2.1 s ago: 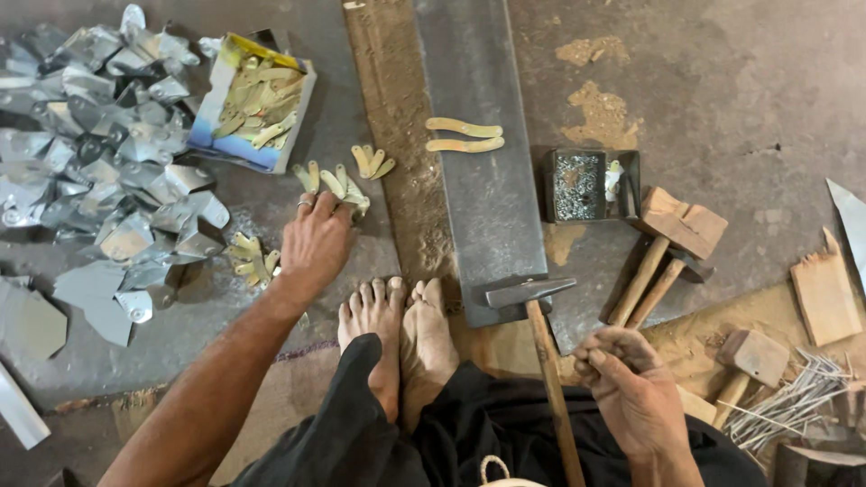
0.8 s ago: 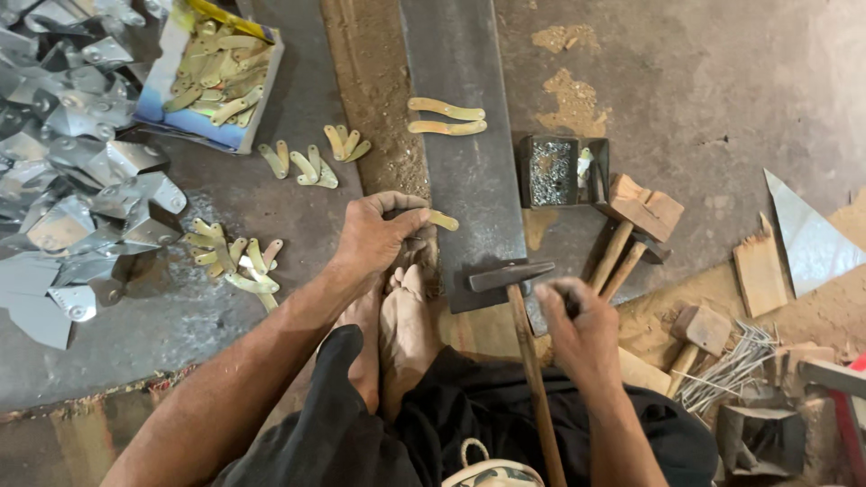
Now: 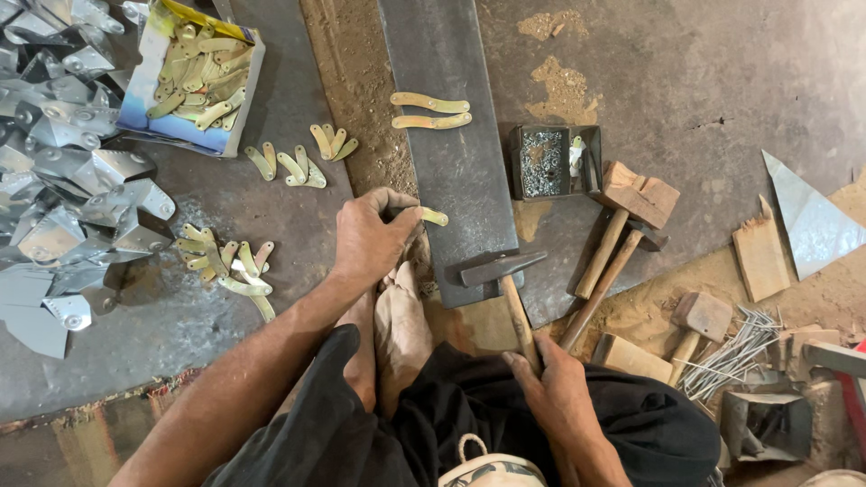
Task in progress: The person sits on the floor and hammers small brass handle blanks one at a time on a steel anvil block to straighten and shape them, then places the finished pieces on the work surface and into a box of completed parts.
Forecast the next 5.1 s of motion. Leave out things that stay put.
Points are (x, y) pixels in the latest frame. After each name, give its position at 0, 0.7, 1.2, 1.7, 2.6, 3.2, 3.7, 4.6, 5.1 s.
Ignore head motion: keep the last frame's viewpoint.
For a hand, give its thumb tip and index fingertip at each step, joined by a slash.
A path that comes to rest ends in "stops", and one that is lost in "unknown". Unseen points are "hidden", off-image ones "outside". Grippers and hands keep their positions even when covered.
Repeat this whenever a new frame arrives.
steel hammer with wooden handle: (514, 308) (513, 242) (512, 281) (519, 310) (519, 310) (522, 309) (510, 262) (510, 290) (513, 314)
curved brass handle piece: (428, 215) (425, 219) (418, 218) (399, 220) (400, 198) (409, 205) (409, 207) (419, 127) (422, 112)
left hand: (416, 210)/(413, 208) (418, 215)/(408, 214) (422, 231)/(411, 223) (402, 224)/(397, 237) (409, 201)/(408, 200) (424, 208)/(416, 207) (423, 210)/(415, 210) (409, 155)/(411, 122) (319, 141)/(319, 132)
right hand: (510, 354)/(527, 356) (528, 299)/(535, 285) (522, 326)/(513, 337) (482, 378)/(468, 371) (469, 216)/(467, 212) (514, 356)/(534, 353) (525, 310)/(534, 294) (522, 332)/(513, 344) (577, 348)/(572, 332)

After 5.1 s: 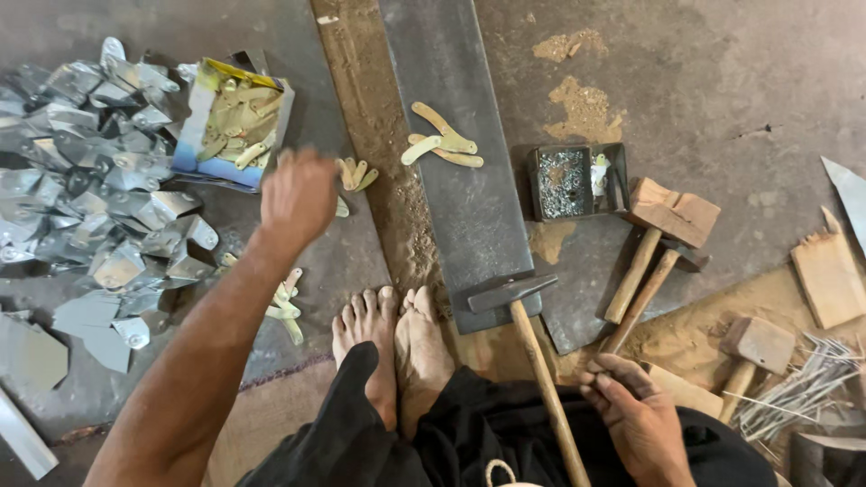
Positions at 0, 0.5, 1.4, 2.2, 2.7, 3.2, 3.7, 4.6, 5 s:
steel hammer with wooden handle: (529, 338) (529, 338) (529, 338) (529, 338) (531, 343) (583, 323) (526, 335) (521, 361) (521, 361)
curved brass handle piece: (309, 192) (299, 187) (426, 300) (424, 234) (432, 234) (432, 232) (429, 241) (407, 229) (414, 228)
left hand: (337, 176)/(336, 168) (294, 201)/(304, 178) (423, 317)/(431, 305) (421, 228)/(418, 231) (433, 231)/(428, 231) (434, 229)/(427, 235) (420, 234)/(428, 237) (413, 228)/(411, 229) (419, 225)/(416, 229)
right hand: (605, 378)/(600, 361) (547, 300)/(545, 295) (445, 316)/(449, 316) (548, 335)/(548, 328) (557, 370)/(553, 367) (569, 373)/(587, 376) (542, 387)/(543, 390) (464, 253)/(469, 248) (468, 250)/(476, 244)

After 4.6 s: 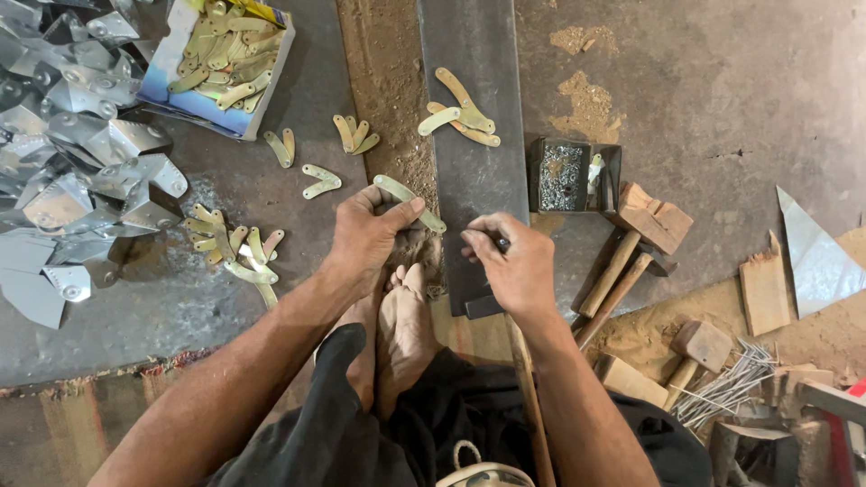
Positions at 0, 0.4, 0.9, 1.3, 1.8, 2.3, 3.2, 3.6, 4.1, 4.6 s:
steel hammer with wooden handle: (521, 349) (521, 349) (521, 349) (524, 337) (517, 287) (502, 270) (539, 275) (510, 277) (527, 311) (523, 295)
curved brass handle piece: (410, 203) (417, 203) (420, 211) (422, 213) (424, 214) (422, 209) (422, 211) (402, 200) (463, 144) (427, 188)
left hand: (417, 202)/(412, 203) (423, 201)/(417, 204) (426, 209)/(421, 212) (429, 211)/(422, 214) (430, 212)/(423, 214) (431, 210)/(423, 212) (430, 210)/(423, 213) (420, 204)/(411, 194) (469, 143)/(460, 142) (434, 185)/(425, 184)
right hand: (468, 234)/(472, 230) (471, 232)/(478, 227) (530, 356)/(535, 346) (518, 384)/(532, 380) (519, 324)/(527, 307) (510, 316)/(520, 306) (532, 325)/(531, 319) (508, 309)/(502, 320) (526, 339)/(525, 363) (508, 296)/(519, 290)

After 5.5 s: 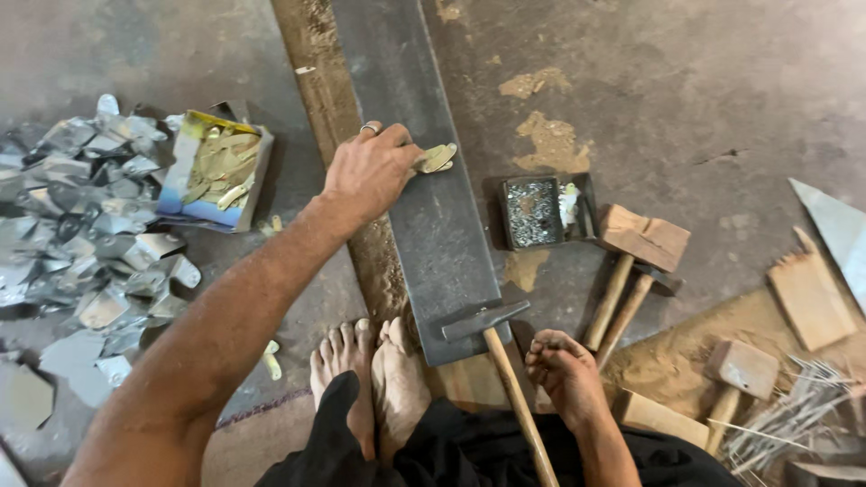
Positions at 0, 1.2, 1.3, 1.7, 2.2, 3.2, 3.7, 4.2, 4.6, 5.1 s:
curved brass handle piece: (272, 226) (286, 254) (290, 259) (287, 272) (357, 283) (372, 296) (380, 304) (394, 255) stops
left hand: (411, 172)/(420, 157) (271, 264)/(287, 241) (269, 264)/(286, 245) (266, 275)/(278, 263) (354, 295)/(335, 301) (393, 421)/(396, 407) (374, 305)/(382, 305) (383, 251)/(384, 256) stops
right hand: (546, 343)/(536, 332) (420, 272)/(428, 266) (413, 270)/(423, 264) (422, 267)/(432, 263) (364, 332)/(378, 308) (442, 340)/(452, 336) (406, 337)/(421, 342) (507, 397)/(527, 394) (494, 424)/(516, 426) (494, 422)/(512, 422)

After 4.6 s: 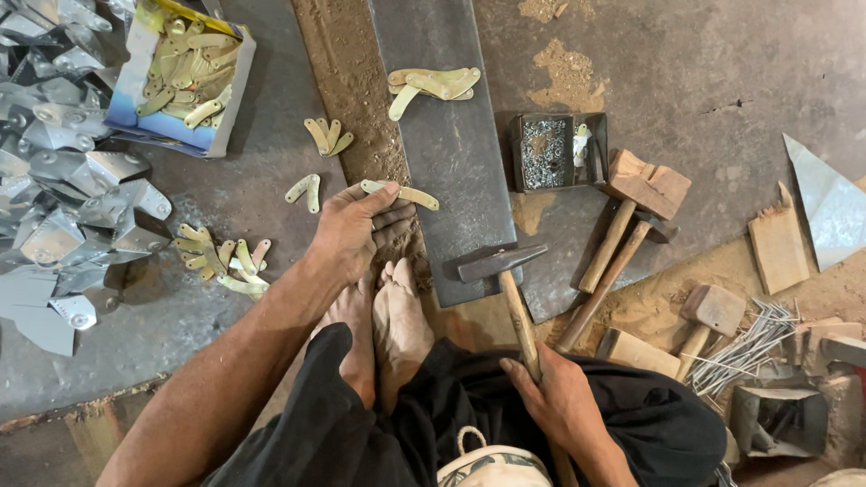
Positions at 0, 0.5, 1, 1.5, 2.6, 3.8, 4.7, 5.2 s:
steel hammer with wooden handle: (514, 304) (510, 304) (500, 269) (544, 250) (519, 321) (521, 318) (501, 270) (523, 298)
curved brass handle piece: (401, 193) (402, 194) (403, 191) (403, 191) (390, 208) (404, 200) (405, 199) (401, 83)
left hand: (390, 187)/(395, 192) (394, 188)/(396, 193) (396, 184)/(397, 188) (397, 184)/(398, 188) (391, 223)/(396, 219) (411, 200)/(405, 201) (411, 199)/(402, 200) (402, 100)/(394, 95)
right hand: (506, 362)/(524, 363) (506, 361)/(521, 360) (526, 321)/(535, 314) (552, 308)/(547, 303) (530, 274)/(525, 270) (515, 373)/(538, 364) (520, 304)/(522, 299) (549, 308)/(539, 300)

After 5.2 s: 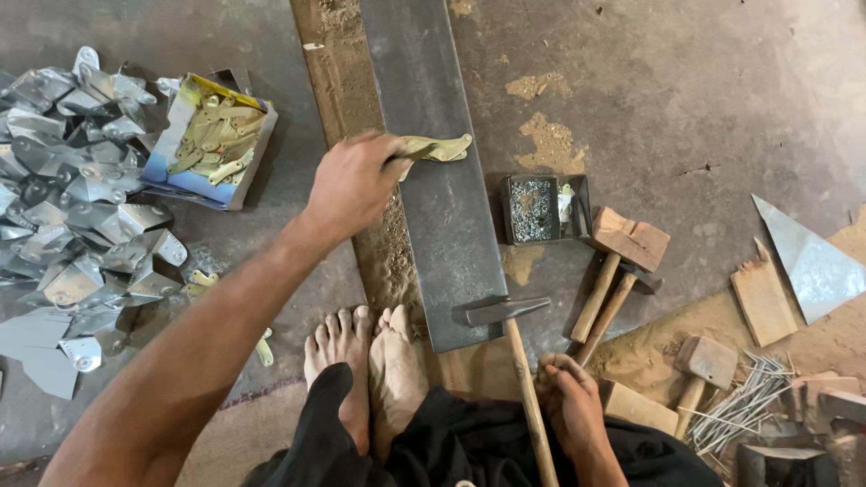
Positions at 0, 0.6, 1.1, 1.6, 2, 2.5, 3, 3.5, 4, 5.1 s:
steel hammer with wooden handle: (520, 354) (520, 354) (520, 354) (520, 354) (520, 354) (520, 354) (520, 354) (520, 354) (553, 329) (513, 364)
curved brass handle piece: (314, 240) (319, 237) (355, 265) (399, 300) (418, 401) (407, 326) (398, 260) (403, 258) (403, 257) (381, 263)
left hand: (404, 166)/(397, 161) (328, 233)/(309, 213) (302, 237)/(300, 219) (398, 301)/(401, 290) (401, 403)/(418, 401) (409, 355)/(419, 333) (402, 256)/(401, 258) (407, 257)/(402, 257) (407, 256)/(399, 259) (385, 282)/(386, 274)
right hand: (543, 359)/(534, 351) (541, 343)/(541, 346) (552, 303)/(552, 297) (450, 299)/(450, 298) (436, 425)/(438, 410) (446, 345)/(447, 376) (556, 370)/(545, 390) (549, 381)/(547, 394) (540, 385)/(555, 380) (522, 201)/(516, 192)

